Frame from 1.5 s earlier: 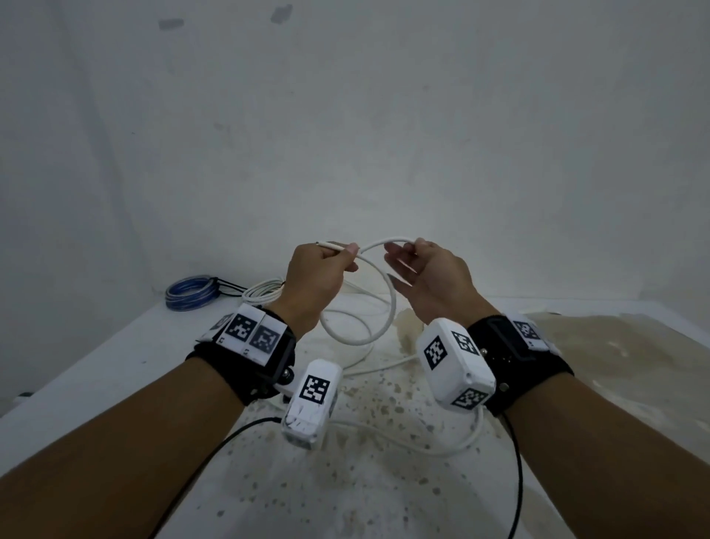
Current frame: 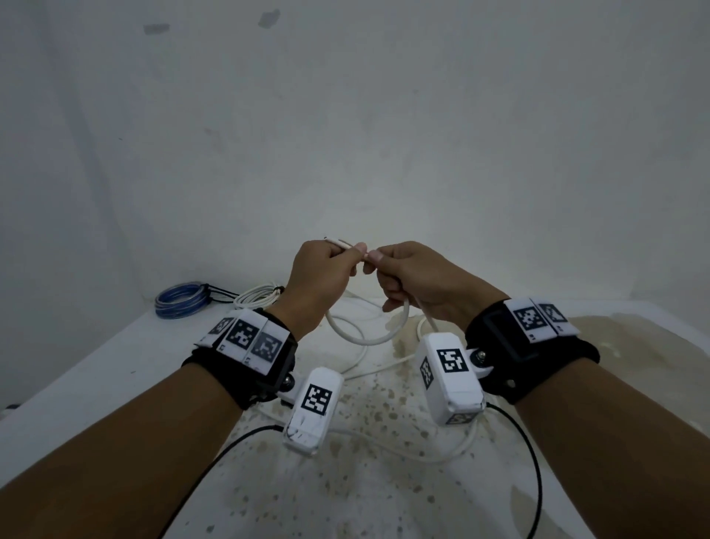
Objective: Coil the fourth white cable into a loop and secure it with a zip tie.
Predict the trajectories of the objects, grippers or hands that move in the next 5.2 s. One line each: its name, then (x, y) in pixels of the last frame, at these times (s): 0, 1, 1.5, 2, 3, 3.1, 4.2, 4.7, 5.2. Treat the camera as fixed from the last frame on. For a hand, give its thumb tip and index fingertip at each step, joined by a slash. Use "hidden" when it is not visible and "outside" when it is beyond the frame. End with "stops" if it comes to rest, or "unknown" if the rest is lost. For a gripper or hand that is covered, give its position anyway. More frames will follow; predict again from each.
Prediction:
white cable: (372, 341) (406, 245) (443, 278) (389, 304) (354, 345) (358, 342) (358, 356) (350, 361) (361, 360)
left hand: (362, 241)/(360, 269) (417, 322)/(445, 403) (402, 287)/(409, 276) (360, 266)/(362, 259) (347, 255)/(361, 287) (337, 241)/(365, 277) (353, 302)/(359, 311) (354, 269)/(361, 287) (346, 259)/(341, 287)
right hand: (367, 251)/(363, 274) (451, 180)/(436, 202) (497, 214)/(476, 238) (426, 242)/(418, 263) (372, 274)/(376, 298) (377, 276)/(382, 299) (378, 292)/(384, 313) (368, 290)/(374, 316) (374, 301)/(359, 298)

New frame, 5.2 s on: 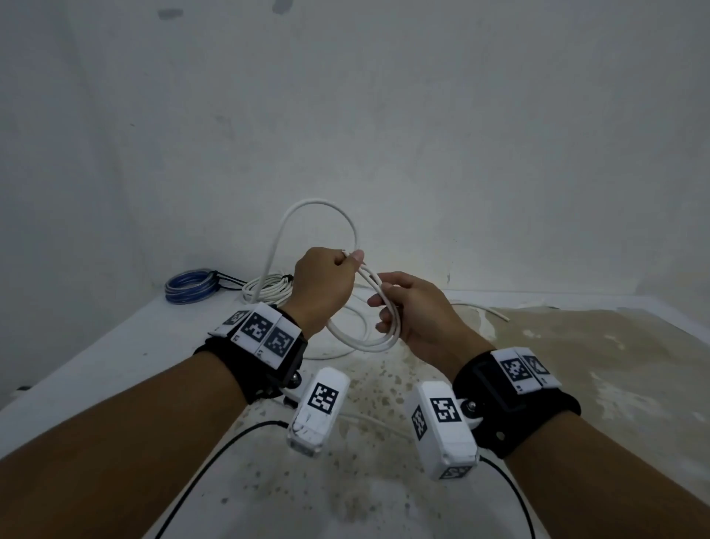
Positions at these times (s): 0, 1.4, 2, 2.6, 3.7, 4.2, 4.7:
white cable: (372, 345) (369, 297) (382, 293) (368, 304) (406, 256) (390, 294) (382, 304)
left hand: (359, 246)/(352, 274) (348, 230)/(330, 264) (352, 218)/(341, 252) (331, 217)/(352, 240) (383, 261)/(398, 263) (360, 253)/(368, 255) (357, 237)/(363, 231)
right hand: (385, 288)/(370, 285) (408, 254)/(391, 268) (375, 245)/(360, 264) (384, 233)/(380, 251) (470, 223)/(451, 233) (425, 241)/(412, 255) (413, 247)/(404, 263)

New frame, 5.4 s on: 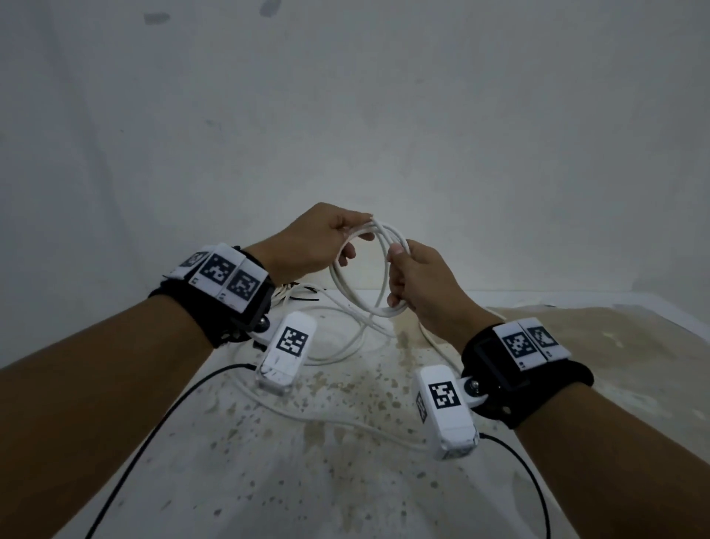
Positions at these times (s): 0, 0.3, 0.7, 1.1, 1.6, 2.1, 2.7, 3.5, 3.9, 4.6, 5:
white cable: (364, 304) (361, 301) (364, 306) (362, 309) (364, 309) (390, 262) (396, 279) (383, 244) (388, 291) (379, 288) (376, 290)
left hand: (351, 227)/(374, 220) (353, 214)/(367, 225) (346, 219)/(363, 223) (355, 216)/(371, 225) (372, 207)/(370, 236) (347, 187)/(345, 224) (345, 204)/(355, 244) (365, 274)/(385, 283) (360, 242)/(374, 243) (352, 234)/(377, 212) (354, 207)/(366, 208)
right hand: (395, 245)/(389, 262) (395, 241)/(388, 259) (388, 241)/(380, 259) (389, 245)/(380, 260) (392, 227)/(373, 259) (406, 230)/(389, 254) (396, 254)/(382, 272) (461, 199)/(441, 218) (439, 229)/(422, 249) (441, 224)/(422, 241) (425, 223)/(409, 244)

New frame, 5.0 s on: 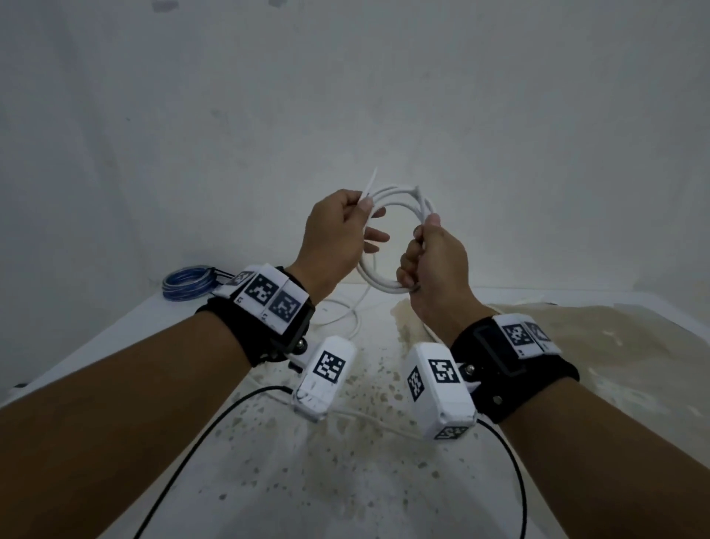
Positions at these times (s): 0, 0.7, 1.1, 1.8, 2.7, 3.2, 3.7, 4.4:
white cable: (383, 283) (367, 296) (371, 305) (380, 304) (379, 296) (386, 249) (381, 285) (366, 304)
left hand: (362, 199)/(374, 202) (384, 210)/(389, 193) (380, 214)/(386, 213) (385, 201)/(374, 232) (375, 184)/(378, 213) (352, 244)/(369, 253) (357, 207)/(373, 215) (370, 191)/(382, 213)
right hand: (433, 218)/(417, 238) (408, 226)/(390, 247) (417, 232)/(381, 239) (429, 217)/(405, 243) (391, 206)/(392, 232) (460, 201)/(444, 217) (431, 218)/(420, 237) (390, 218)/(391, 247)

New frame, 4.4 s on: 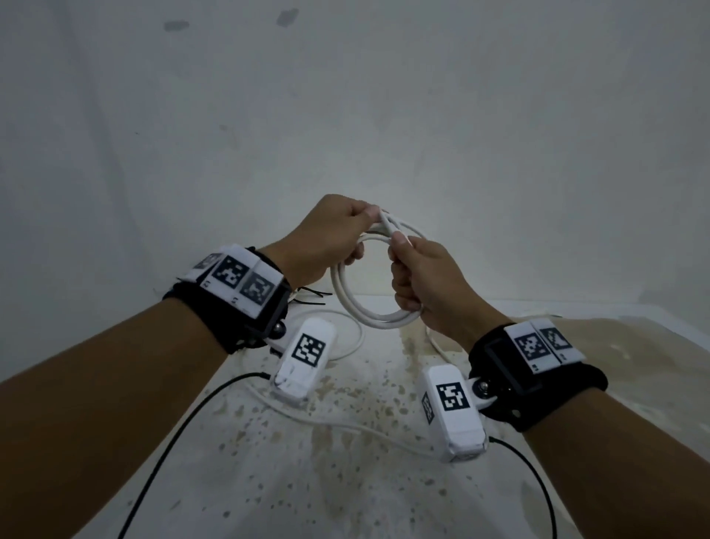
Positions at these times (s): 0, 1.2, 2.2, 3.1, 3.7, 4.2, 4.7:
white cable: (372, 318) (378, 299) (388, 333) (510, 416) (615, 456) (547, 437) (386, 393)
black zip tie: hidden hidden hidden hidden hidden (578, 318) (390, 306)
left hand: (376, 205)/(388, 227) (349, 189)/(361, 216) (401, 248)/(393, 250) (533, 320)/(516, 321) (608, 364)/(585, 365) (561, 330)/(547, 334) (391, 311)/(388, 319)
right hand: (396, 232)/(397, 260) (420, 210)/(389, 247) (418, 235)/(420, 271) (572, 310)/(527, 353) outside (589, 299)/(595, 309) (383, 293)/(390, 306)

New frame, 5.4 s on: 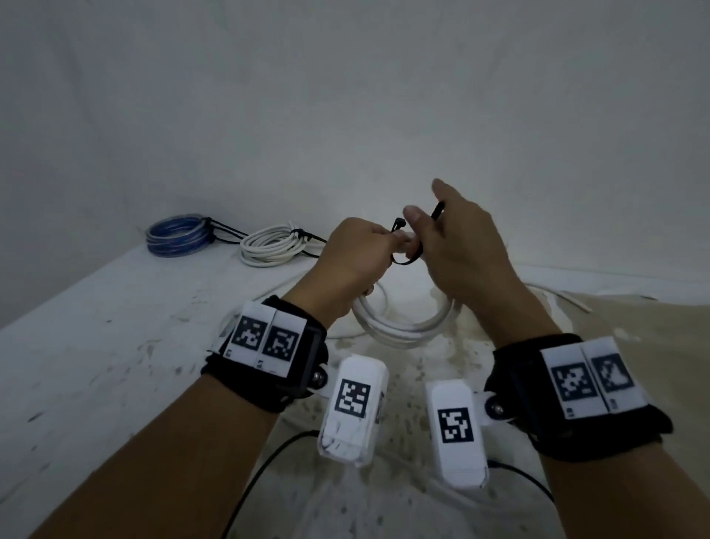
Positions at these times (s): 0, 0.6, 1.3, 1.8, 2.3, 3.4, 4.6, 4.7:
white cable: (405, 331) (412, 338) (410, 344) (415, 349) (431, 363) (435, 361) (423, 377) (424, 375)
black zip tie: (415, 251) (404, 240) (403, 245) (429, 256) (454, 259) (452, 227) (448, 271) (447, 267)
left hand: (405, 233)/(394, 263) (411, 246)/(405, 273) (404, 247)/(407, 271) (426, 249)/(418, 273) (443, 257)/(438, 282) (436, 244)/(444, 245) (446, 282)/(443, 286) (445, 276)/(443, 282)
right hand: (406, 205)/(430, 180) (414, 227)/(408, 237) (412, 236)/(406, 236) (422, 223)/(424, 231) (455, 217)/(455, 234) (442, 215)/(448, 233) (441, 270)/(444, 277) (440, 261)/(441, 272)

